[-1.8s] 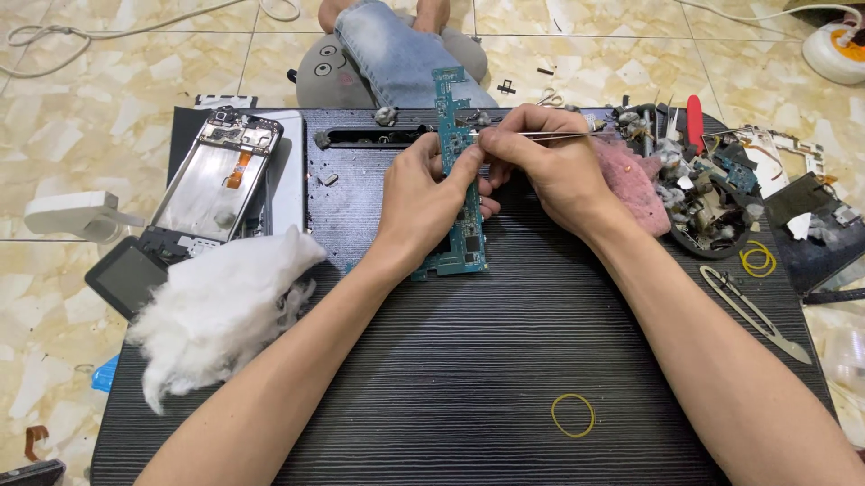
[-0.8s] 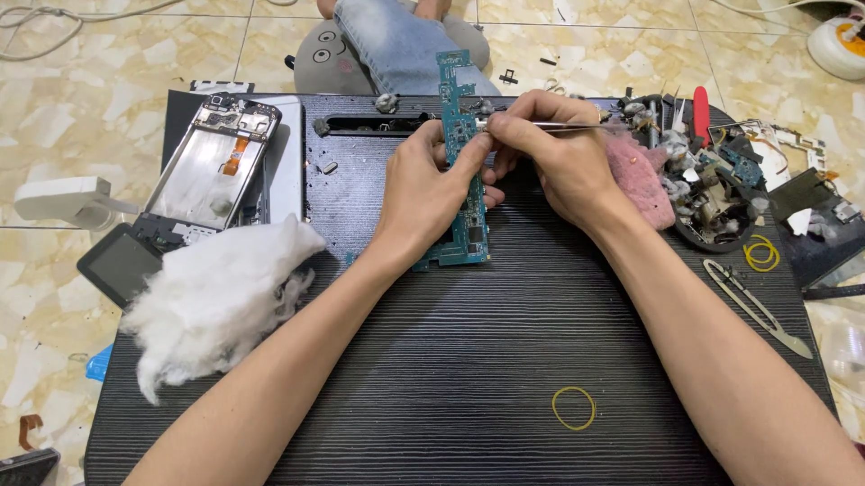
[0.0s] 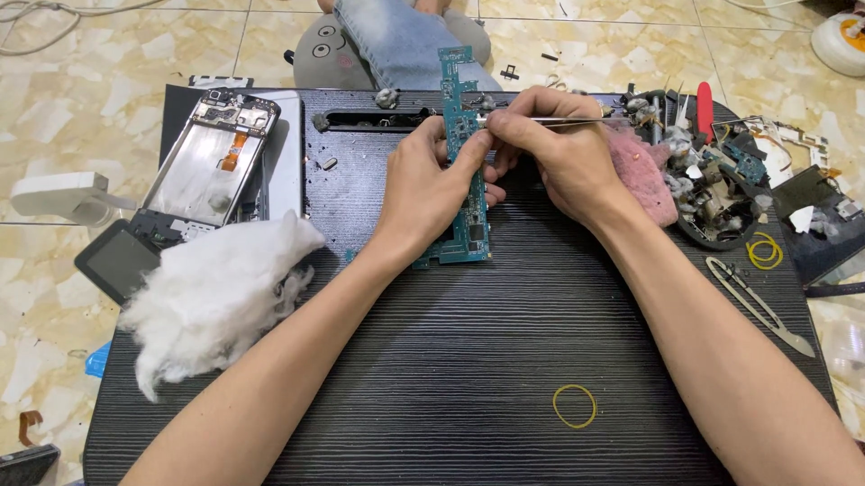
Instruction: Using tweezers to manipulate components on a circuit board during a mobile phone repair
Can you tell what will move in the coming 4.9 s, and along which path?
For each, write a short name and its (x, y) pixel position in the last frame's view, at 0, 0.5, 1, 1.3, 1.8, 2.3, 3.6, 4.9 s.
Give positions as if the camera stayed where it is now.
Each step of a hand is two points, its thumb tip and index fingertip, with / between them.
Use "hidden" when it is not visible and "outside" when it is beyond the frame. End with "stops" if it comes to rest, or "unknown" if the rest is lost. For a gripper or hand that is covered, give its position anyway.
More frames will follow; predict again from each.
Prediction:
teal circuit board: (466, 157) (468, 159) (468, 159) (468, 159) (471, 159) (470, 159) (468, 159) (467, 135)
left hand: (490, 132)/(474, 149) (490, 134)/(483, 139) (491, 129)/(477, 150) (493, 132)/(486, 136) (495, 132)/(488, 134) (494, 127)/(485, 136) (488, 126)/(480, 149) (492, 144)/(452, 131)
right hand: (492, 117)/(500, 135) (490, 119)/(501, 136) (490, 117)/(503, 136) (492, 118)/(504, 140) (489, 117)/(501, 137) (484, 118)/(498, 135) (478, 121)/(494, 132) (506, 110)/(519, 125)

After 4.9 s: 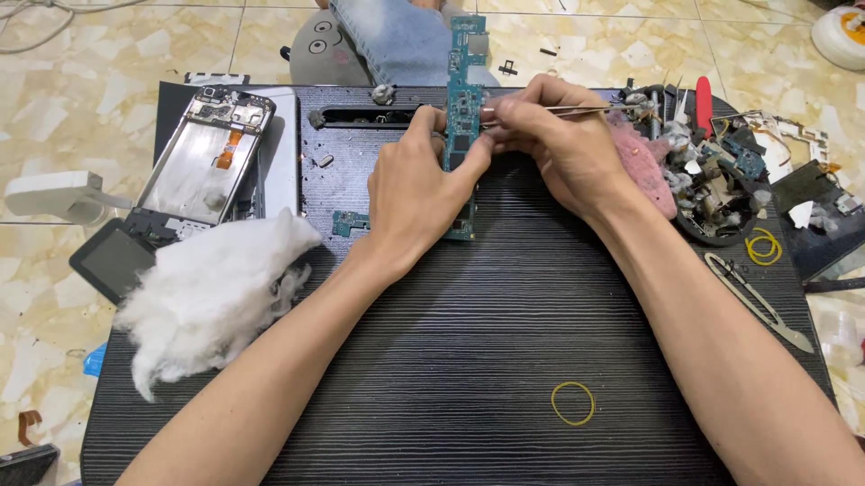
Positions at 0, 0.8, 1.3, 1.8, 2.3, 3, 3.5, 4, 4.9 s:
right hand: (501, 107)/(515, 122) (495, 118)/(504, 126) (492, 114)/(510, 129) (489, 107)/(505, 123) (488, 106)/(503, 123) (485, 111)/(495, 126) (484, 109)/(494, 126) (481, 106)/(493, 126) (480, 106)/(490, 113)

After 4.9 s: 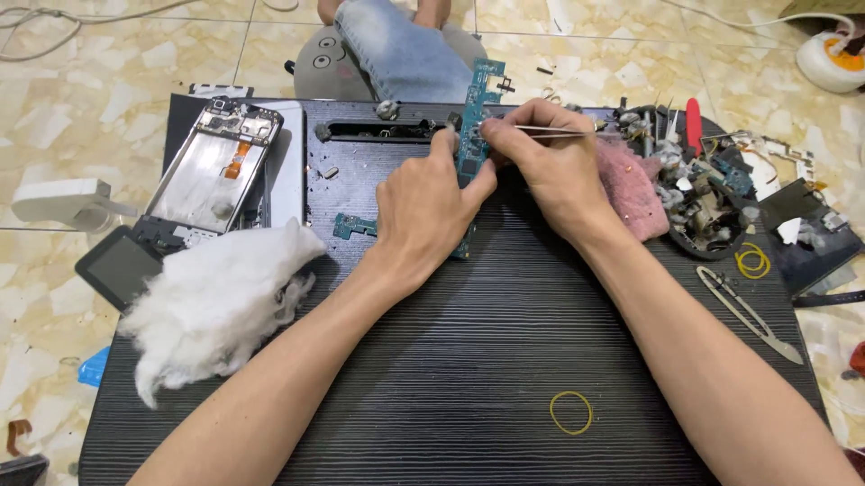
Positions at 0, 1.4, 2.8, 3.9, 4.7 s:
teal circuit board: (470, 159) (497, 163) (461, 136) stops
metal tweezers: (547, 131) (571, 123) (560, 125) (540, 135) (541, 132)
left hand: (488, 164)/(452, 145) (517, 231)/(487, 188) (488, 173)/(444, 159) (487, 168)/(443, 167) (487, 170)/(452, 172)
right hand: (482, 122)/(491, 129) (505, 109)/(516, 123) (497, 122)/(506, 136) (483, 136)/(488, 144) (480, 137)/(491, 142)

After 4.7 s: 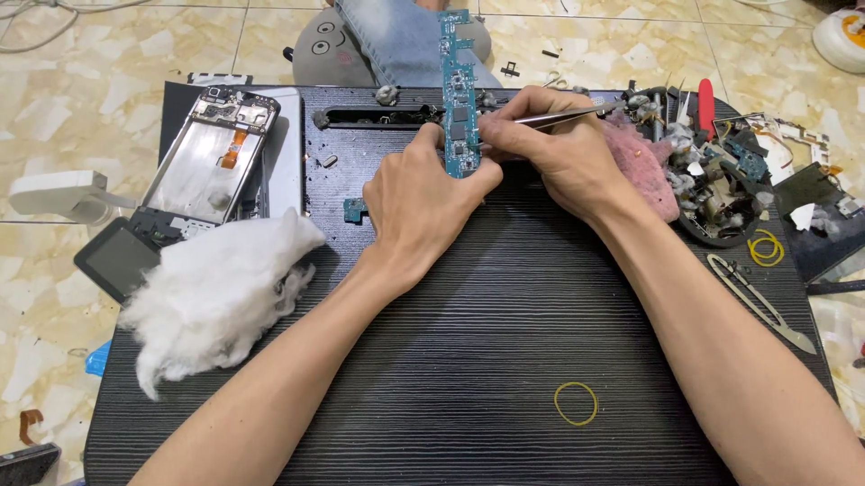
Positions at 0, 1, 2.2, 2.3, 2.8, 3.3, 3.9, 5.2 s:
left hand: (490, 160)/(453, 162) (496, 159)/(454, 156) (487, 149)/(465, 131) (489, 149)/(466, 125) (495, 150)/(455, 107) (495, 148)/(453, 112) stops
right hand: (482, 125)/(493, 130) (491, 119)/(501, 126) (477, 132)/(499, 143) (478, 129)/(496, 137) (487, 119)/(508, 134) stops

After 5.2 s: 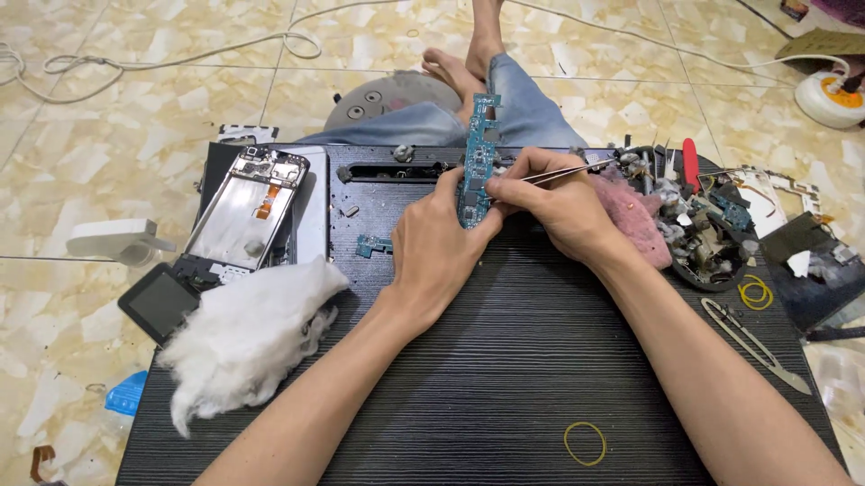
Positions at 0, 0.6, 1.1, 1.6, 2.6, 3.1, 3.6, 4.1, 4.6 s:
teal circuit board: (474, 185) (477, 183) (475, 184) (482, 186) (482, 192) stops
metal tweezers: (549, 175) (551, 174) (550, 175) (559, 173) (538, 162) (547, 170) (542, 165) (539, 159) (544, 164)
left hand: (499, 211)/(462, 175) (500, 210)/(463, 176) (500, 210)/(460, 178) (508, 209)/(469, 176) (497, 217)/(469, 185) (502, 228)/(472, 192) (498, 222)/(470, 188) stops
right hand: (495, 183)/(511, 191) (487, 182)/(505, 191) (494, 180)/(511, 189) (499, 176)/(518, 190) (490, 161)/(504, 148) (503, 169)/(509, 155) (494, 164)/(503, 150) stops

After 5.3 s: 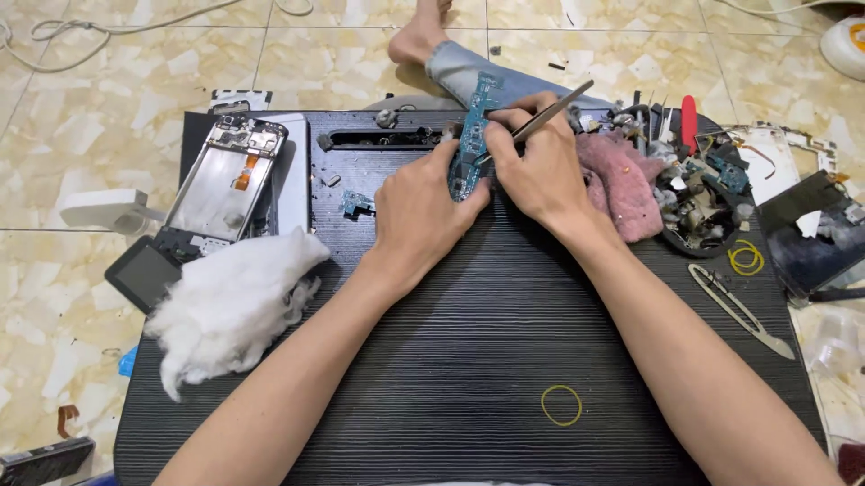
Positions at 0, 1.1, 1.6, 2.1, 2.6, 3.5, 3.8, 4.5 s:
metal tweezers: (535, 121) (533, 122) (532, 120) (539, 120) (527, 157) (535, 146) stops
left hand: (487, 177)/(463, 153) (486, 186)/(456, 149) (486, 184)/(458, 148) (488, 185)/(459, 149) (479, 198)/(445, 157) (481, 194)/(440, 177) stops
right hand: (493, 125)/(485, 121) (488, 128)/(487, 118) (488, 127)/(491, 122) (492, 124)/(495, 115) (496, 135)/(488, 156) (490, 154)/(495, 153) (491, 152)/(499, 154) (494, 158)/(505, 161)

